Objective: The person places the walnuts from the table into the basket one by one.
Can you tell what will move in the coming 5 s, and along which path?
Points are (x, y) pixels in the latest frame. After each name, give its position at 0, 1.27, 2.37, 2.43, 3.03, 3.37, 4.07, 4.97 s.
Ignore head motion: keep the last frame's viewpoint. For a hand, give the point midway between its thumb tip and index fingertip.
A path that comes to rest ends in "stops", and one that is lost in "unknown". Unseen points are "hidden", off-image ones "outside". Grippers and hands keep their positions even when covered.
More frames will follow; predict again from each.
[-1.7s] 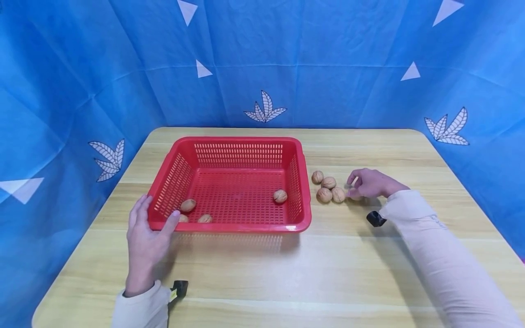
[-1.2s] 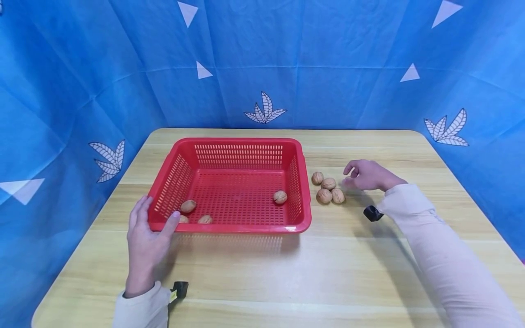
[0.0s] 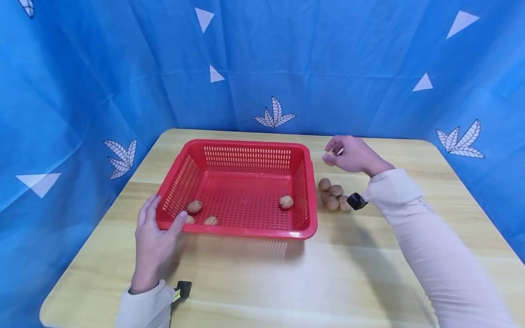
walnut: (330, 158) (293, 159) (213, 201) stops
walnut: (345, 204) (345, 204) (345, 204) (345, 204) (345, 204) (345, 203) (348, 200) (342, 171)
right hand: (324, 154) (286, 158) (303, 157) (307, 158) (338, 184) (341, 197) (341, 198) (336, 169)

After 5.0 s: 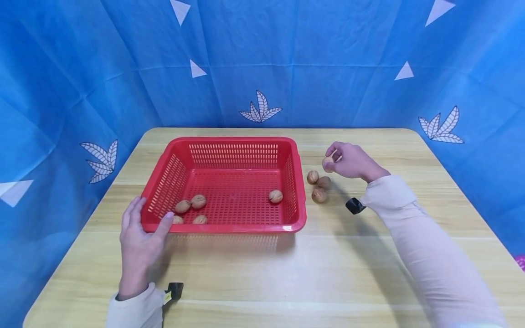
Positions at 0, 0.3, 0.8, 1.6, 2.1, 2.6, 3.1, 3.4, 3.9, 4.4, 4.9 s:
walnut: (328, 164) (320, 159) (306, 156) (286, 153) (274, 155) (265, 157) (236, 199) stops
right hand: (323, 162) (315, 157) (300, 153) (280, 152) (265, 155) (257, 157) (265, 153) (282, 151) (307, 159) (318, 175) (318, 181)

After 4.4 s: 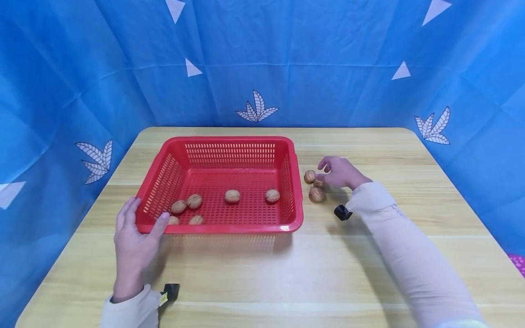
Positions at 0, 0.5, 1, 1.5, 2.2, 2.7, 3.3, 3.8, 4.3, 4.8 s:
walnut: (320, 182) (320, 182) (322, 179) (320, 168) (313, 153) (304, 146) (288, 147) (278, 149) (264, 155) (254, 159)
right hand: (315, 175) (314, 181) (317, 176) (316, 166) (309, 150) (299, 144) (282, 143) (271, 145) (258, 151) (247, 157)

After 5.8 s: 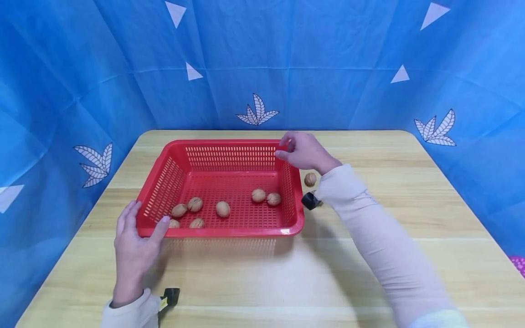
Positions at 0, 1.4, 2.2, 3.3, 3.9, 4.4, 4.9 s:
walnut: (310, 179) (309, 179) (309, 168) (291, 153) (276, 156) (268, 158) (241, 196)
right hand: (275, 151) (303, 178) (303, 167) (282, 152) (267, 157) (257, 159) (259, 158)

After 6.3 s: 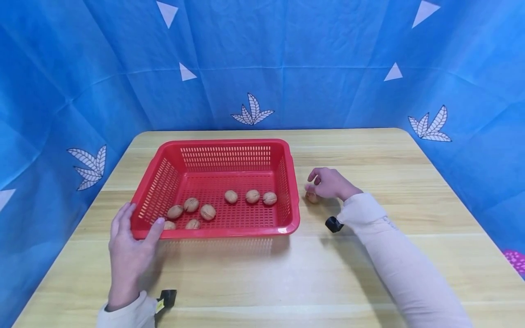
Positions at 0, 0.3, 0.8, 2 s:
walnut: (313, 195) (311, 195) (313, 178) (270, 153)
right hand: (305, 186) (305, 196) (306, 178) (262, 153)

